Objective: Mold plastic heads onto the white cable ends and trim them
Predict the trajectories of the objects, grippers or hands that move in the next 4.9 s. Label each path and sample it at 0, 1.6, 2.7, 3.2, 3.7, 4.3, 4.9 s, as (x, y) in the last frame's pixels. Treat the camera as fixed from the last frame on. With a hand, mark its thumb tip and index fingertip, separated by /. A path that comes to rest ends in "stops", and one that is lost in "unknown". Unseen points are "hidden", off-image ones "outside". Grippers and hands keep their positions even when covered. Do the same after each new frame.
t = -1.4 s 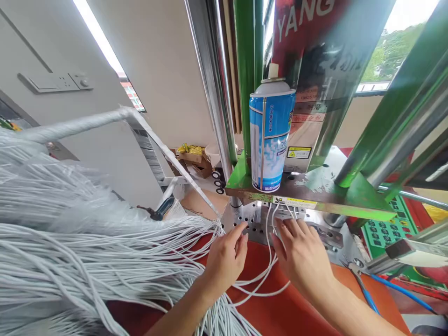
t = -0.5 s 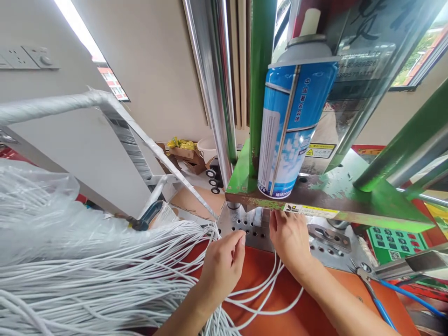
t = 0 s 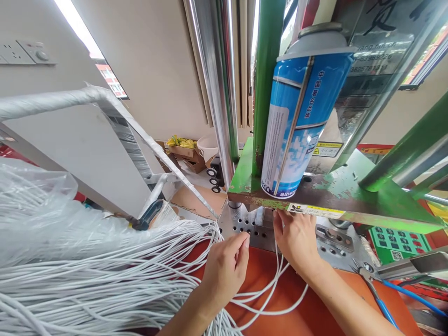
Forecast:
bunch of four white cables: (280, 263) (283, 262) (263, 231) stops
left hand: (245, 242)/(252, 240) (280, 220)/(289, 208) unknown
right hand: (278, 213)/(275, 213) (290, 219)/(287, 210) unknown

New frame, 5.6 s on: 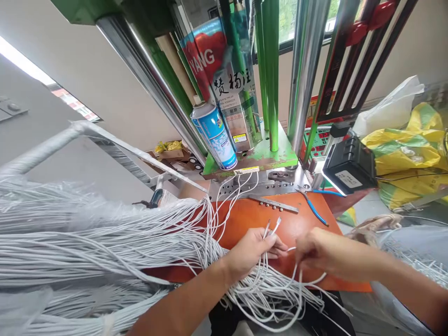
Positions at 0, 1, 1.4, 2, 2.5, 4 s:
metal jig bar with pegs: (273, 203) (277, 207) (279, 215) stops
bunch of four white cables: (270, 245) (266, 227) (271, 230) (273, 233) (274, 231) (270, 234)
left hand: (282, 236)/(281, 249) (275, 218)/(274, 218) (284, 220)/(279, 232) (288, 221)/(282, 231) (290, 221)/(282, 232) (279, 218)/(274, 225)
right hand: (304, 258)/(300, 266) (288, 216)/(288, 221) (289, 224)/(284, 221) (290, 225)/(286, 223) stops

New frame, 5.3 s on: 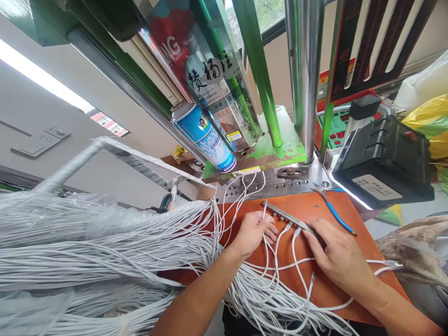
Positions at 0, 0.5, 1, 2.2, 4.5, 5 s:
metal jig bar with pegs: (291, 219) (290, 218) (287, 219) (287, 219) (282, 225) (282, 225)
bunch of four white cables: (239, 189) (239, 189) (239, 189) (239, 189) (234, 178) (247, 174)
bunch of four white cables: (279, 245) (280, 245) (278, 246) (287, 249) stops
left hand: (279, 218)/(276, 225) (269, 218)/(272, 226) (275, 221)/(275, 230) (265, 239)/(260, 228) (258, 186)/(242, 171) (272, 184)/(245, 166)
right hand: (306, 232)/(303, 232) (304, 231)/(301, 230) (304, 233)/(299, 229) (305, 234)/(302, 230) (252, 157)/(254, 153) unknown

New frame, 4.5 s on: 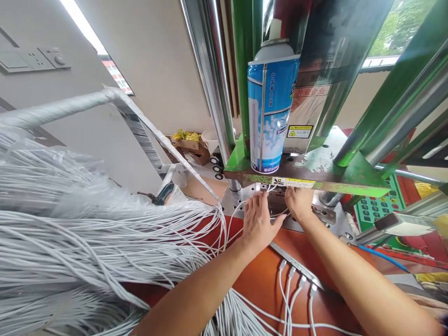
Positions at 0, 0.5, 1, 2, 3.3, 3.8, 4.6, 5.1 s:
metal jig bar with pegs: hidden hidden hidden (325, 245) (302, 249) (303, 240) stops
bunch of four white cables: (272, 201) (284, 201) (290, 203) outside outside outside (390, 293) (322, 242)
white plastic runner scrap: hidden hidden hidden (319, 248) hidden (414, 291) hidden hidden
left hand: (282, 215)/(271, 192) (296, 217)/(273, 187) (282, 211)/(275, 185) (340, 302)/(330, 308) (327, 318)/outside (339, 319)/outside (347, 283)/(334, 294) (302, 245)/(295, 270)

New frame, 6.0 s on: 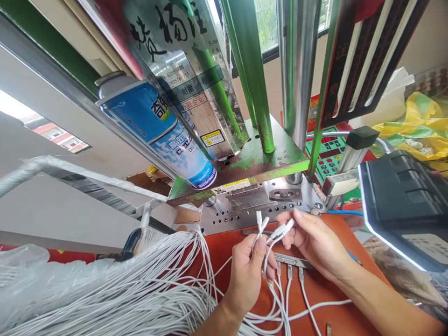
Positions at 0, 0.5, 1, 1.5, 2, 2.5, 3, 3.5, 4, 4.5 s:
bunch of four white cables: (271, 238) (280, 248) (283, 248) (281, 243) (278, 239) (279, 239) (281, 241) (281, 239) (284, 243) (271, 234)
left hand: (264, 237)/(272, 254) (278, 248)/(284, 262) (273, 247)/(279, 268) (263, 238)/(272, 251) (258, 232)/(268, 247) (258, 232)/(272, 251) (258, 232)/(272, 257) (280, 251)/(283, 259) (287, 253)/(279, 254) (269, 242)/(266, 250)
right hand: (293, 210)/(279, 220) (283, 223)/(280, 232) (283, 219)/(283, 233) (286, 217)/(295, 235) (285, 219)/(283, 223) (283, 220)/(285, 234) (282, 219)/(291, 236) (285, 215)/(289, 230) (297, 211)/(279, 216) (293, 212)/(280, 218)

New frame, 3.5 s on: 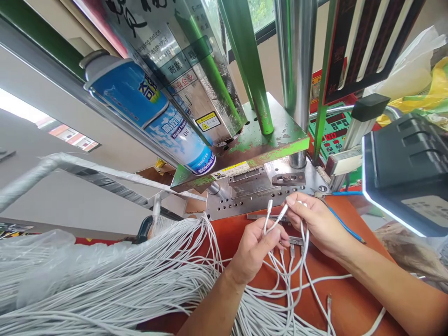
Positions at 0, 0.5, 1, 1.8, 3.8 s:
bunch of four white cables: (282, 220) (285, 223) (272, 215) (336, 306) hidden
bunch of four white cables: (291, 268) (291, 268) (291, 268) (291, 268) (257, 210)
left hand: (281, 231)/(284, 238) (287, 232)/(280, 234) (270, 223)/(268, 231) outside (247, 186)/(248, 183)
right hand: (286, 197)/(290, 212) (298, 192)/(280, 198) (294, 194)/(282, 200) (335, 239)/(318, 252) (253, 173)/(255, 167)

